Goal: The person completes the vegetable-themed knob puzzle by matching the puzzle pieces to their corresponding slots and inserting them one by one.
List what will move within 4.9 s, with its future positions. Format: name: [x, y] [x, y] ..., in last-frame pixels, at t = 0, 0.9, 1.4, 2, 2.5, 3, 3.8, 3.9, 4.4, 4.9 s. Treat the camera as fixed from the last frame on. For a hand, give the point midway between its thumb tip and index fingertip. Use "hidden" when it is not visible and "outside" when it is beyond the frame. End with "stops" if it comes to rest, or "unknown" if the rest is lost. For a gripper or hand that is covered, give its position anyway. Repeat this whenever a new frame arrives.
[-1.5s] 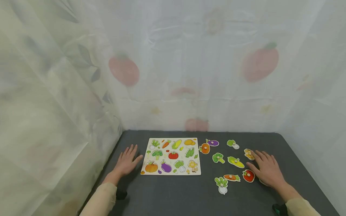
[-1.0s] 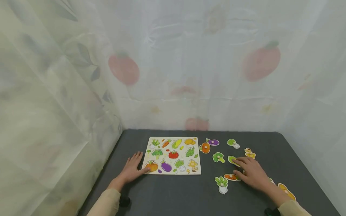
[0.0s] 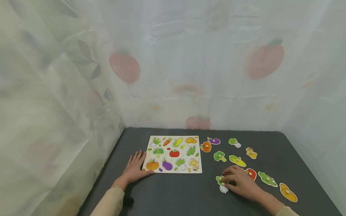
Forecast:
white radish puzzle piece with green leaves: [223, 184] [219, 183] [219, 183] [219, 183] [219, 183] [206, 161] [171, 144] [168, 144] [159, 142] [156, 142]
right hand: [219, 186] [216, 185] [216, 186] [216, 185] [216, 186] [203, 162] [167, 144] [164, 143] [156, 142] [153, 142]

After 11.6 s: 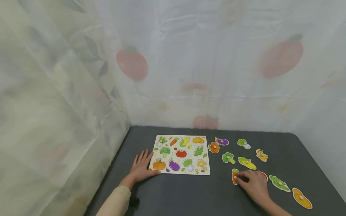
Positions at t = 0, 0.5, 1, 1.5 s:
orange carrot puzzle piece: [235, 176] [234, 174] [211, 150] [185, 141]
right hand: [231, 179] [230, 177] [208, 153] [181, 142]

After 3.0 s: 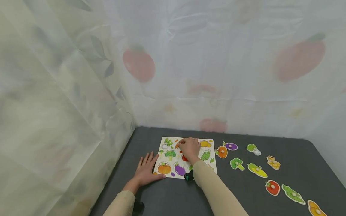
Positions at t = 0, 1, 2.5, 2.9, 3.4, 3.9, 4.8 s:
right hand: [175, 145] [175, 145] [220, 136] [246, 142] [256, 164] [256, 172] [254, 172]

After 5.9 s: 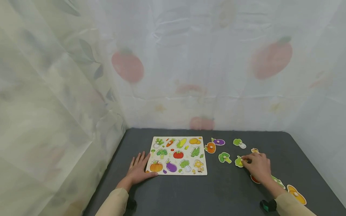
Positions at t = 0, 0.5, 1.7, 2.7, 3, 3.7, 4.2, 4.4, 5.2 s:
yellow corn puzzle piece: [242, 161] [242, 161] [241, 161] [241, 161] [241, 161] [209, 143] [192, 142] [188, 142] [181, 143]
right hand: [239, 161] [239, 163] [239, 163] [239, 162] [239, 162] [206, 144] [189, 142] [185, 142] [179, 142]

